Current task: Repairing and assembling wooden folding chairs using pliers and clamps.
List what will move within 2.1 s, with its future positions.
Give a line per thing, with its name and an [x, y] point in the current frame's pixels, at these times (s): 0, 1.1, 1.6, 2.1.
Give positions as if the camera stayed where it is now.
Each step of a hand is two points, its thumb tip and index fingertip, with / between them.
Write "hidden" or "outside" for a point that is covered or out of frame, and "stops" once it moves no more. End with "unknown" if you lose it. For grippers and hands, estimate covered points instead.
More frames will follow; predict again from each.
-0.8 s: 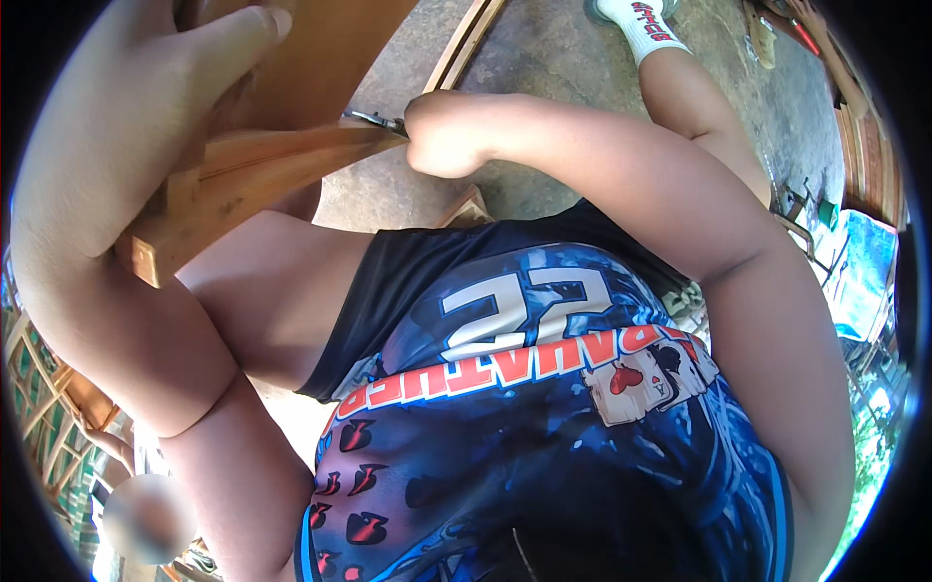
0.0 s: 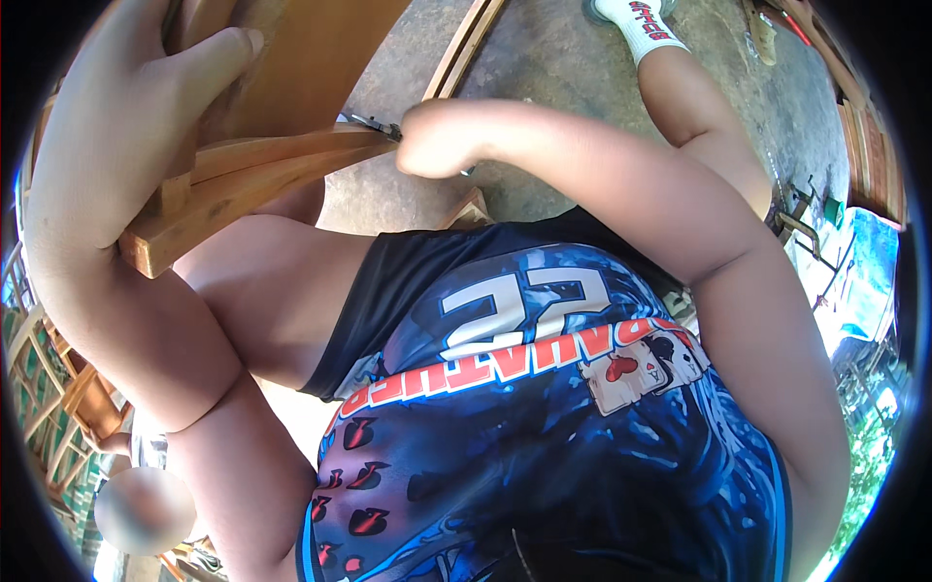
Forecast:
left hand: [277, 14]/outside [199, 46]/outside [160, 77]/[156, 18] [233, 34]/outside

